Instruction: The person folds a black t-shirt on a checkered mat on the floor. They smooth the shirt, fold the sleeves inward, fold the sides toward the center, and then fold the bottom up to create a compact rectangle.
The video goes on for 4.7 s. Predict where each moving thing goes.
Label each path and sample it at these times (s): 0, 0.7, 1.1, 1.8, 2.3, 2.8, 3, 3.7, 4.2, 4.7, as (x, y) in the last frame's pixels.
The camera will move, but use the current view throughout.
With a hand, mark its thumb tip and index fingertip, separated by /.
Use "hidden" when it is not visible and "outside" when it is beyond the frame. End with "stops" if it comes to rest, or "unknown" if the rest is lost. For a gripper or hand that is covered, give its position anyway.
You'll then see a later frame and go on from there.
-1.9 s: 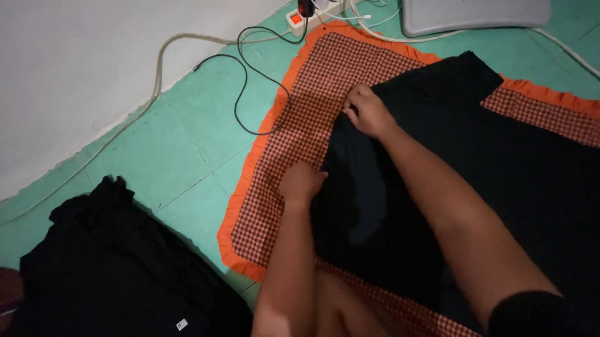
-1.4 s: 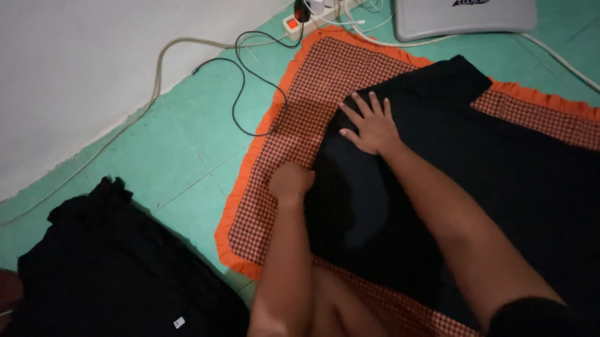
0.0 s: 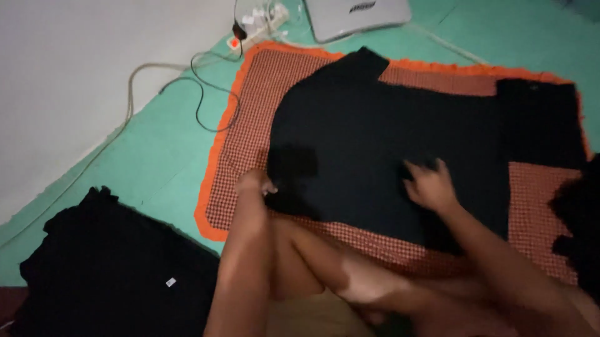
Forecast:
left hand: (277, 193)/(265, 196) (271, 197)/(251, 198) (254, 188)/(249, 186) (270, 196)/(253, 192) (368, 207)/(361, 200) (358, 234)/(356, 223) (361, 232)/(356, 226) (371, 224)/(373, 216) (428, 247)/(425, 238) (447, 251)/(453, 240)
right hand: (405, 184)/(405, 162) (460, 230)/(512, 216) (468, 234)/(510, 218) (501, 234)/(490, 236) (453, 218)/(462, 201) (411, 248)/(414, 243) (414, 248)/(418, 243) (497, 234)/(512, 230) (495, 242)/(501, 230) (480, 217)/(484, 206)

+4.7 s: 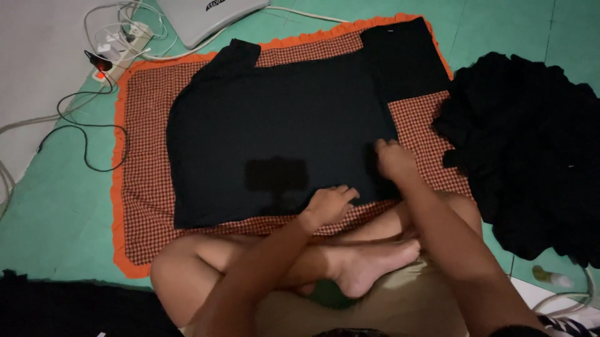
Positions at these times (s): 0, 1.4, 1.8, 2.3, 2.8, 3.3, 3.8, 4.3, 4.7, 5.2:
left hand: (352, 205)/(356, 193) (357, 206)/(365, 186) (358, 213)/(365, 185) (335, 206)/(333, 201) (268, 197)/(269, 200) (219, 206)/(214, 207) (188, 192)/(190, 196) (198, 197)/(199, 203) stops
right hand: (379, 163)/(381, 151) (387, 152)/(392, 155) (395, 180)/(405, 168) (393, 193)/(403, 181) (399, 185)/(406, 175) (398, 175)/(396, 170) (401, 178)/(403, 173) (387, 168)/(369, 146) (330, 198)/(337, 179) (348, 185)/(350, 183)

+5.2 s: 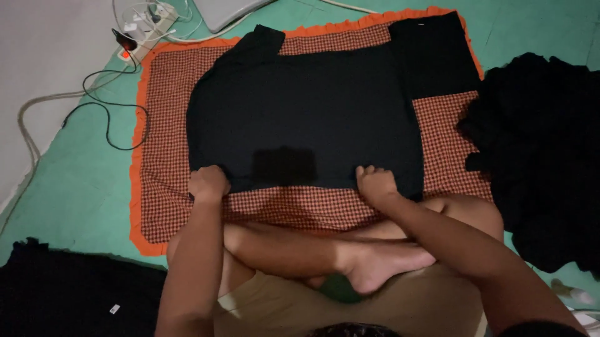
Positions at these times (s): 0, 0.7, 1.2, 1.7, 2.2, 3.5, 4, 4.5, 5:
black t-shirt: (302, 118) (300, 119) (301, 111) (299, 107) (299, 107) (303, 107) (291, 106) (283, 103) (280, 101)
left hand: (215, 179)/(216, 186) (216, 178)/(213, 184) (213, 150)/(216, 146) (215, 136)/(218, 134) (212, 136)/(217, 134) (206, 159)/(208, 153) (201, 170)/(200, 163) (200, 169)/(199, 166) (190, 162)/(195, 165)
right hand: (365, 180)/(367, 178) (421, 174)/(414, 168) (422, 137)/(419, 132) (420, 122)/(421, 124) (409, 130)/(405, 119) (361, 146)/(357, 128) (240, 151)/(230, 151) (211, 122)/(204, 116) (214, 110)/(206, 114)

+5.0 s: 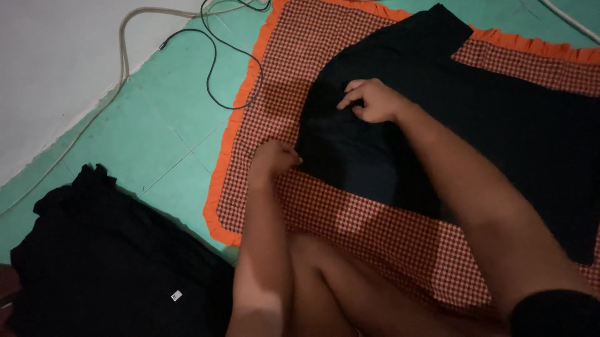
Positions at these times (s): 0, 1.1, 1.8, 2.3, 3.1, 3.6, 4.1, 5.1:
left hand: (299, 160)/(299, 161) (301, 164)/(288, 163) (304, 137)/(292, 133) (291, 138)/(293, 135) (287, 167)/(294, 159) (295, 158)/(297, 152) (288, 163)/(296, 155) (294, 160)/(292, 155)
right hand: (351, 108)/(338, 107) (369, 106)/(349, 85) (365, 104)/(352, 87) (367, 107)/(353, 89) (381, 94)/(361, 75) (383, 95)/(363, 74) (383, 96)/(363, 74) (389, 86)/(367, 66)

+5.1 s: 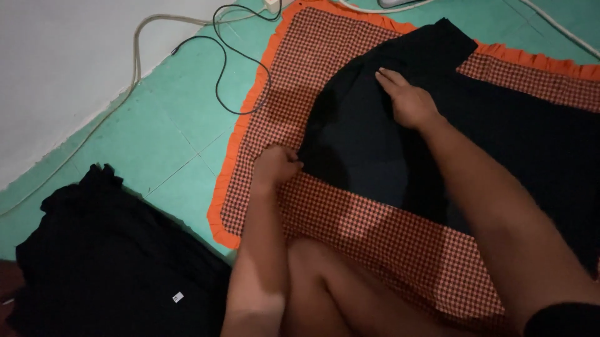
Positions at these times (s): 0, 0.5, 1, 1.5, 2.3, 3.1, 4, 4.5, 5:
black t-shirt: (455, 148) (452, 148) (461, 148) (460, 150) (468, 150) (469, 151) (475, 152) (475, 152) (479, 154)
left hand: (300, 165)/(298, 160) (295, 163)/(297, 155) (389, 160)/(396, 149) (431, 178)/(419, 164) (427, 165)/(416, 161) (468, 208)/(487, 196) (453, 166)/(448, 165) (458, 166)/(456, 162) (493, 230)/(499, 192)
right hand: (395, 95)/(374, 75) (396, 103)/(383, 78) (525, 205)/(532, 187) (573, 238)/(581, 229) outside/(596, 221) (592, 248)/(593, 212) outside outside (581, 232)/outside

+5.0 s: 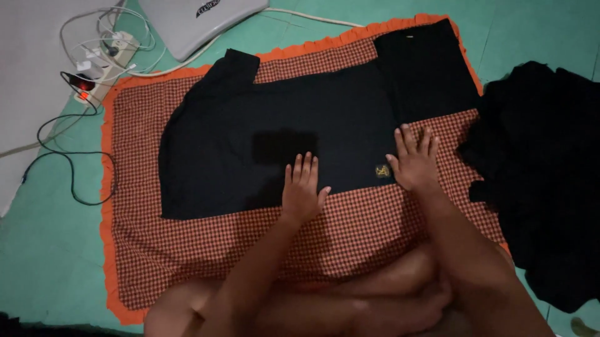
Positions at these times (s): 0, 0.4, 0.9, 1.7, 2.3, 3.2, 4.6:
black t-shirt: (287, 139) (284, 139) (282, 139) (279, 141) (273, 140) (259, 139) (265, 141)
left hand: (330, 188)/(315, 159) (311, 191)/(303, 163) (213, 204)/(192, 180) (170, 212)/(168, 209) (160, 209)/(163, 213) (162, 205)/(162, 223) (162, 206)/(153, 227)
right hand: (387, 156)/(397, 129) (355, 172)/(358, 144) (354, 173)/(357, 145) (237, 144)/(241, 117) (233, 125)/(234, 115) (193, 123)/(178, 118) (220, 110)/(209, 92)

